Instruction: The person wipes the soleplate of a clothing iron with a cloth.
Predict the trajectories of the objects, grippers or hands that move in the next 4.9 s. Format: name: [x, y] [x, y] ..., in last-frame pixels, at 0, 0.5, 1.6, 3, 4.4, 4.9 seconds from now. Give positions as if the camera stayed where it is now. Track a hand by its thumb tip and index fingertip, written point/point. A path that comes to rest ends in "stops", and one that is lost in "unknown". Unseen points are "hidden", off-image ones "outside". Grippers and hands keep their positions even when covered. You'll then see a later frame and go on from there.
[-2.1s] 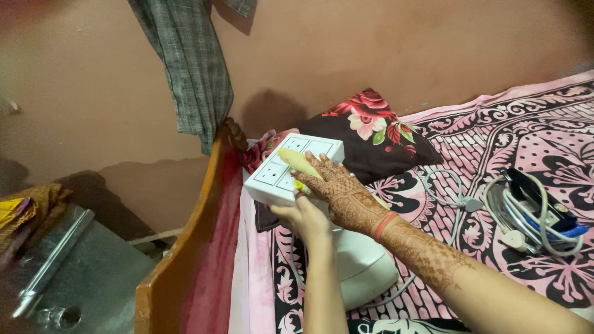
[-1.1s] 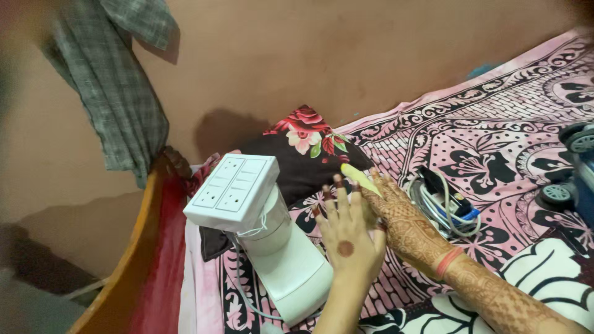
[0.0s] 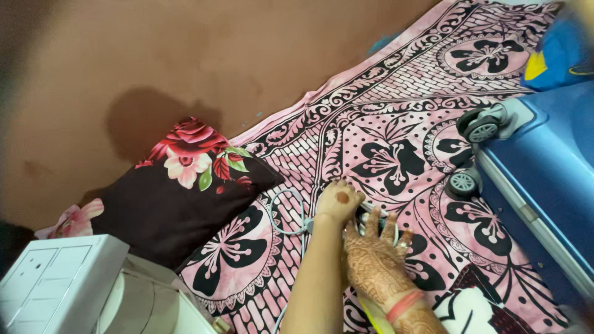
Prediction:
yellow cloth: [373, 314] [336, 242] [309, 272] outside [323, 230] [309, 295]
clothes iron with cord: [369, 221] [322, 237] [269, 317] [254, 324] [279, 319] [287, 322]
left hand: [354, 201]/[356, 203] [323, 216]/[323, 226] [265, 311]/[258, 310] [243, 306]/[241, 306] [274, 290]/[266, 281] [278, 291]/[269, 300]
right hand: [356, 256]/[347, 220] [345, 218]/[336, 181] [309, 249]/[299, 225] [313, 333]/[314, 323] [308, 217]/[326, 201] [297, 276]/[305, 251]

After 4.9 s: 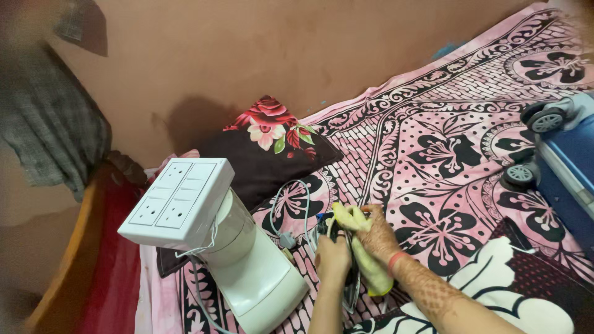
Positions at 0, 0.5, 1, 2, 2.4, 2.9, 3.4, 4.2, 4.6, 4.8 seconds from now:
yellow cloth: [364, 246] [360, 282] [380, 274] [381, 273] [377, 291] [367, 260] [376, 298] [373, 313] [367, 274] [364, 270]
clothes iron with cord: [345, 260] [340, 246] [341, 246] [333, 234] [336, 238] [332, 233] [335, 240] [331, 236] [332, 233] [332, 230]
left hand: [341, 233]/[331, 242] [347, 247]/[326, 220] [341, 241]/[324, 215] [335, 235]/[318, 217] [340, 237]/[322, 216] [337, 235]/[322, 215] [337, 236]/[323, 218] [336, 231]/[322, 219] [337, 233]/[324, 219] [338, 232]/[324, 214]
right hand: [355, 229]/[364, 210] [354, 240]/[350, 238] [362, 250]/[360, 248] [357, 249]/[358, 248] [359, 259]/[363, 262] [347, 229]/[348, 231] [358, 262]/[365, 265] [364, 300]/[360, 295] [351, 237]/[353, 233] [343, 231]/[341, 223]

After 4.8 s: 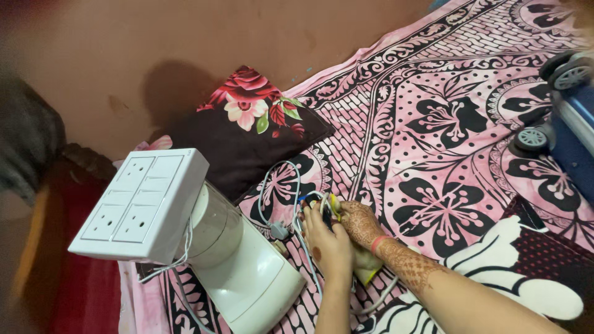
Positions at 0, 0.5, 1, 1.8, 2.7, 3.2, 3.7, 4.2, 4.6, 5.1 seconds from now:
yellow cloth: [363, 258] [380, 290] [374, 268] [378, 256] [398, 239] [373, 255] [387, 262] [376, 262] [365, 271] [339, 224]
clothes iron with cord: [326, 221] [329, 227] [328, 230] [331, 248] [359, 225] [343, 217] [345, 226] [342, 222] [320, 225] [313, 222]
left hand: [333, 223]/[316, 203] [338, 229]/[316, 206] [335, 228]/[312, 205] [323, 233]/[297, 226] [327, 222]/[324, 214] [328, 214]/[313, 218] [367, 238]/[332, 210] [336, 221]/[317, 208] [310, 224]/[288, 215] [347, 262]/[305, 227]
right hand: [338, 218]/[335, 208] [358, 262]/[362, 259] [348, 231]/[352, 225] [367, 216]/[367, 213] [373, 197]/[368, 211] [347, 205]/[364, 224] [364, 222]/[373, 232] [351, 219]/[353, 229] [335, 226]/[344, 229] [326, 192]/[341, 165]

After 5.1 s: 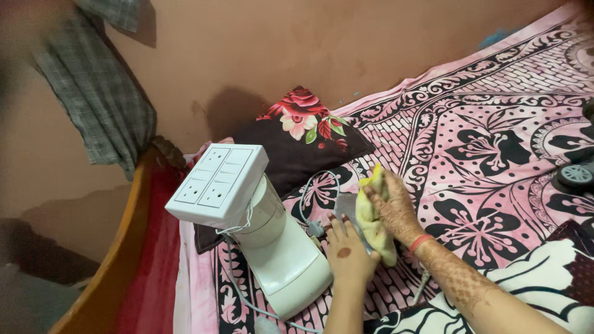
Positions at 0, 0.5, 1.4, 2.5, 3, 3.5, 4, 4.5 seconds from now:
yellow cloth: [373, 218] [336, 229] [328, 222] [339, 217] [332, 182] [343, 218] [336, 185] [342, 218]
clothes iron with cord: [350, 215] [360, 215] [354, 213] [354, 208] [348, 226] [356, 209] [344, 228] [355, 211]
left hand: [377, 255]/[342, 220] [352, 266]/[346, 265] [365, 270]/[325, 238] [353, 243]/[321, 227] [363, 253]/[327, 225] [355, 242]/[331, 224] [364, 251]/[323, 222] [356, 241]/[328, 222]
right hand: [365, 189]/[380, 169] [342, 250]/[336, 223] [337, 247]/[325, 216] [346, 240]/[337, 214] [332, 194]/[331, 169] [350, 238]/[338, 214] [335, 192]/[338, 177] [354, 242]/[343, 214]

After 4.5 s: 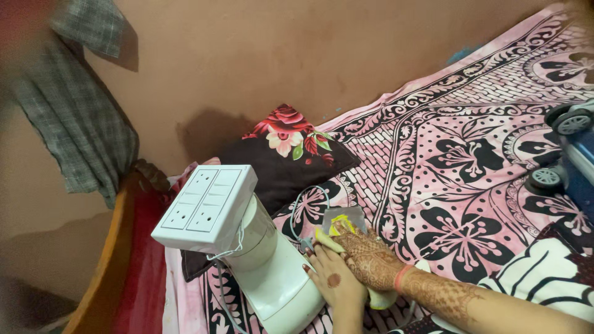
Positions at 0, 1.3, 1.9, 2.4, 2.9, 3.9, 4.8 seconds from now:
yellow cloth: [334, 236] [328, 222] [326, 206] [329, 222] [337, 199] [319, 207] [323, 202]
clothes iron with cord: [346, 227] [345, 242] [341, 245] [350, 233] [346, 241] stops
left hand: [349, 258]/[321, 240] [347, 266]/[320, 246] [361, 272]/[321, 242] [347, 262]/[316, 244] [364, 269]/[328, 238] [360, 263]/[319, 238] [358, 264]/[321, 236]
right hand: [348, 259]/[335, 232] [338, 244]/[328, 223] [329, 228]/[321, 209] [340, 249]/[329, 228] [334, 216]/[330, 201] [327, 220]/[329, 211] [328, 211]/[331, 200]

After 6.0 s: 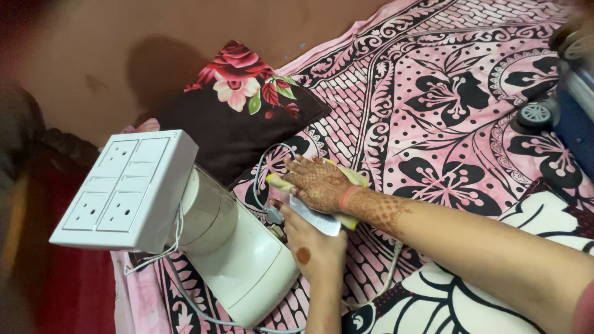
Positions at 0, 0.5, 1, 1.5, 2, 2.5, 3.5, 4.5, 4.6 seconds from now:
yellow cloth: [320, 184] [308, 191] [298, 176] [370, 225] [380, 233] [356, 224] [327, 194] [350, 203] [350, 205]
clothes iron with cord: [317, 213] [326, 213] [322, 216] [345, 211] [345, 215] [320, 209] [318, 210] [315, 205] [314, 204]
left hand: [341, 225]/[279, 202] [344, 226]/[281, 207] [345, 225]/[294, 203] [340, 222]/[318, 207] [343, 217]/[340, 225] [330, 209]/[314, 210] [340, 215]/[317, 195] [345, 215]/[311, 197] [344, 213]/[309, 197]
right hand: [294, 192]/[282, 174] [313, 222]/[297, 194] [303, 190]/[298, 166] [342, 213]/[363, 177] [356, 196]/[362, 192] [362, 188]/[358, 177] [329, 217]/[319, 199] [308, 208]/[304, 187] [309, 201]/[302, 187]

